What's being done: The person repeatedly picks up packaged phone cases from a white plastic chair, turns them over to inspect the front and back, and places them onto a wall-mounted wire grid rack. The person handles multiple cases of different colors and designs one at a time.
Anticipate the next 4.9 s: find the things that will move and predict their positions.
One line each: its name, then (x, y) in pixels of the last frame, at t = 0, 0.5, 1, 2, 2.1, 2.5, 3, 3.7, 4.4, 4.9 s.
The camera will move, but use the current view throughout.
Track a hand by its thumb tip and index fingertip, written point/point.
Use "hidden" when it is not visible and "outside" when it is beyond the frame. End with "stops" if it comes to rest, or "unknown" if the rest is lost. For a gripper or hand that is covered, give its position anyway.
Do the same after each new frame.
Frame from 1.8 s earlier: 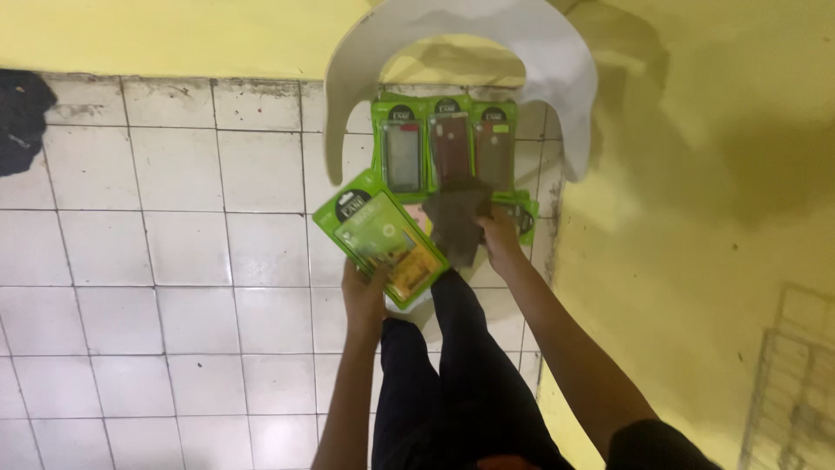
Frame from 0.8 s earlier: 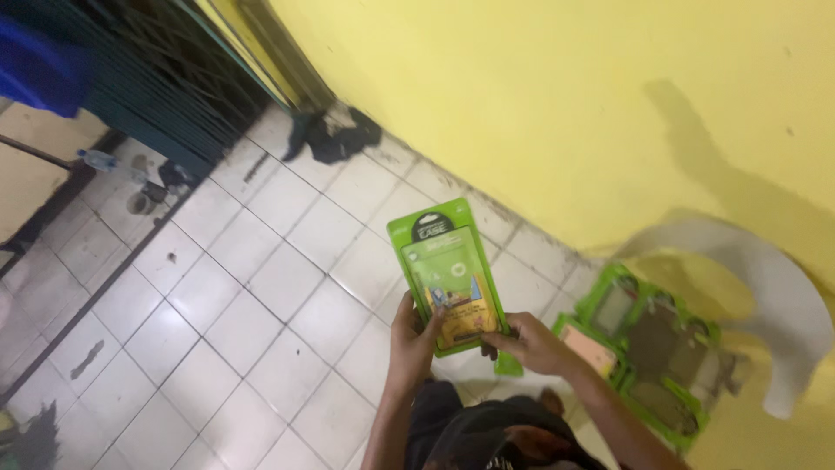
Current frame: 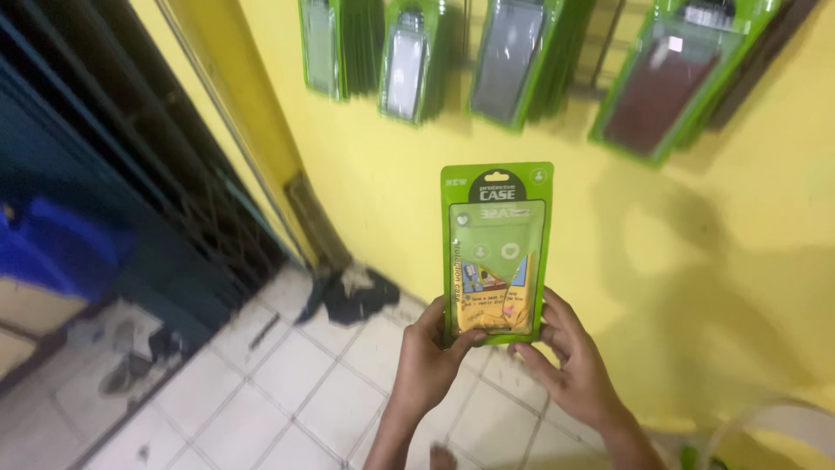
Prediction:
yellow cartoon phone case in green package: (496, 253) outside outside outside outside hidden hidden hidden hidden hidden
left hand: (478, 334)/(470, 304) outside outside outside outside (534, 199)/(571, 174) (617, 414)/(638, 408) outside outside outside
right hand: (521, 351)/(539, 288) outside outside outside outside (640, 251)/(678, 230) outside outside outside outside

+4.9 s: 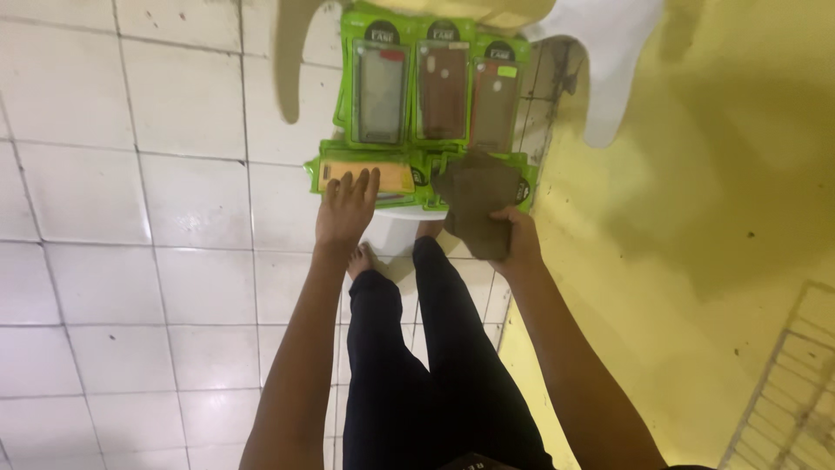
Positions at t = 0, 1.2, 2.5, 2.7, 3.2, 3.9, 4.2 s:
gray-brown wiping cloth: (478, 202) hidden hidden hidden outside (457, 178) (418, 141)
pink ribbed phone case in green package: (368, 179) (376, 389) (326, 446) outside (283, 354) (368, 273) (384, 241)
left hand: (362, 199)/(372, 169) outside unknown

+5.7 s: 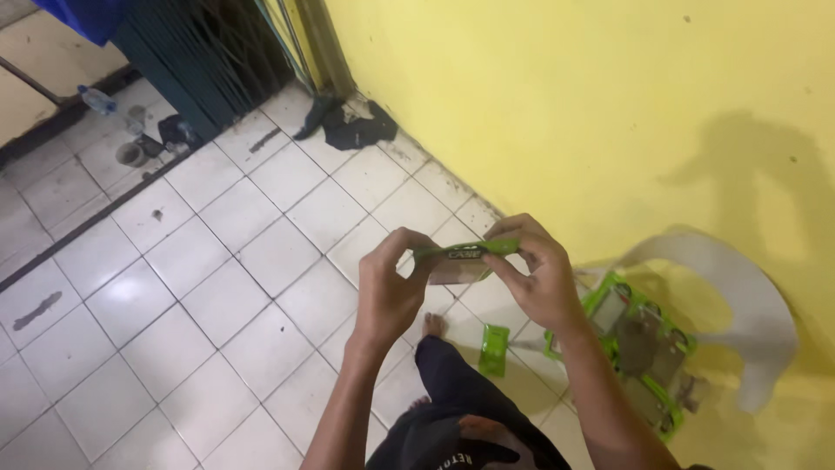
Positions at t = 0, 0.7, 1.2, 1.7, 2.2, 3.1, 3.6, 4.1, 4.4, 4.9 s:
pink ribbed phone case in green package: (461, 261) (438, 65) outside outside hidden hidden hidden hidden hidden hidden
left hand: (439, 264)/(435, 254) (421, 57)/(417, 29) outside outside unknown
right hand: (487, 268)/(488, 260) (460, 67)/(462, 60) outside outside unknown

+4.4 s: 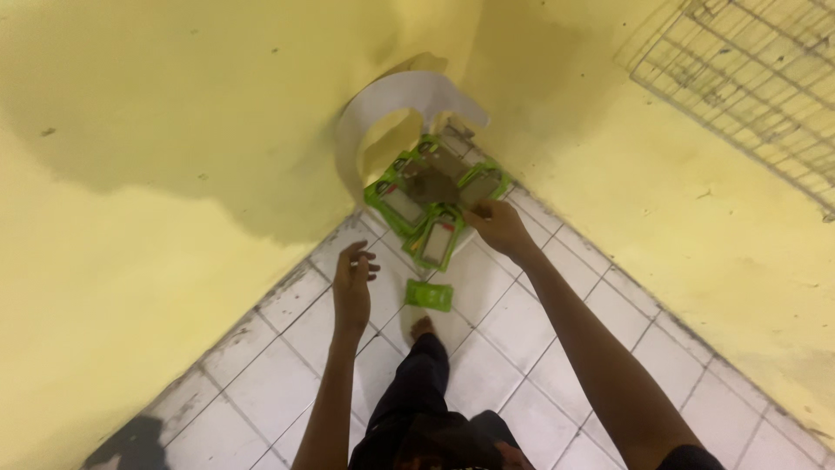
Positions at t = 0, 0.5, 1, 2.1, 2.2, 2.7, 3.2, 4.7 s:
gray-brown wiping cloth: (432, 185) (432, 185) (424, 164) (450, 84) (451, 98) (473, 138) (506, 160) (490, 145)
clear phone case with red sticker in green package: (398, 202) (398, 202) (405, 198) (454, 150) (457, 169) (428, 171) (420, 165) (426, 188)
left hand: (363, 261)/(366, 245) (407, 181)/(400, 175) (419, 198)/(402, 197) (461, 153)/(449, 134) (438, 165)/(438, 142) (420, 183)/(423, 137) (436, 154)/(416, 153) (433, 175)/(406, 193)
right hand: (466, 214)/(472, 213) (454, 161)/(451, 156) (435, 176)/(426, 147) (462, 120)/(436, 95) (461, 133)/(433, 112) (498, 202)/(459, 134) (487, 138)/(462, 131) (485, 133)/(467, 138)

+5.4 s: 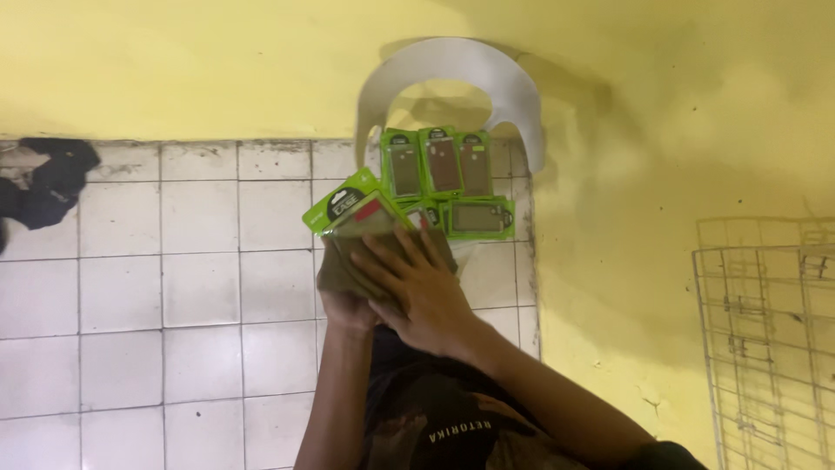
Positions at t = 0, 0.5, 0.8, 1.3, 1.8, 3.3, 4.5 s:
gray-brown wiping cloth: (378, 258) (454, 210) (427, 195) (425, 180) stops
clear phone case with red sticker in green package: (369, 242) (382, 223) (400, 229) (379, 258) (267, 346) hidden hidden
left hand: (321, 239)/(356, 208) (349, 211)/(368, 206) (369, 220)/(388, 221) (338, 243)/(363, 240) (199, 342)/(204, 332) unknown
right hand: (368, 302)/(350, 256) (453, 206)/(460, 205) (434, 197)/(448, 188) (404, 213)/(396, 210) (241, 295)/(248, 291) unknown

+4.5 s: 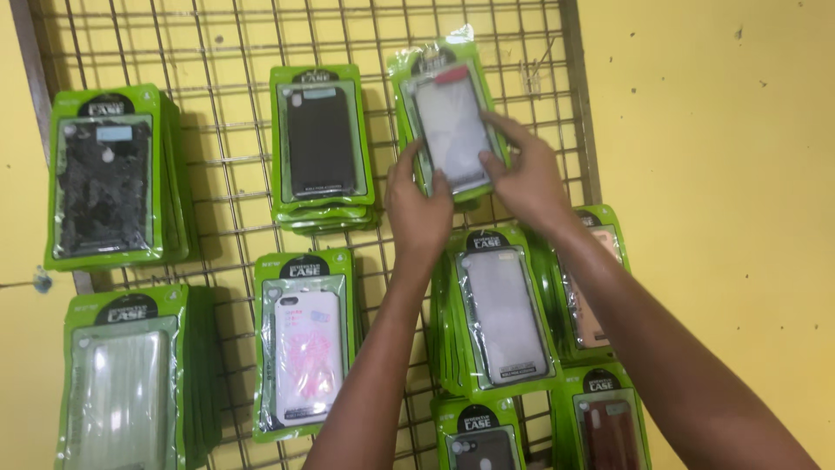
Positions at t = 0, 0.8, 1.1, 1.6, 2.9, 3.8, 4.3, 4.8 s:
clear phone case with red sticker in green package: (447, 120) (441, 154) (420, 154) hidden hidden hidden hidden hidden
left hand: (438, 174)/(418, 141) (442, 205)/(415, 169) (444, 233)/(404, 192) (458, 409)/(426, 338) outside outside outside outside
right hand: (484, 155)/(486, 108) (472, 193)/(473, 154) (467, 202)/(464, 163) (541, 374)/(523, 330) outside outside outside outside

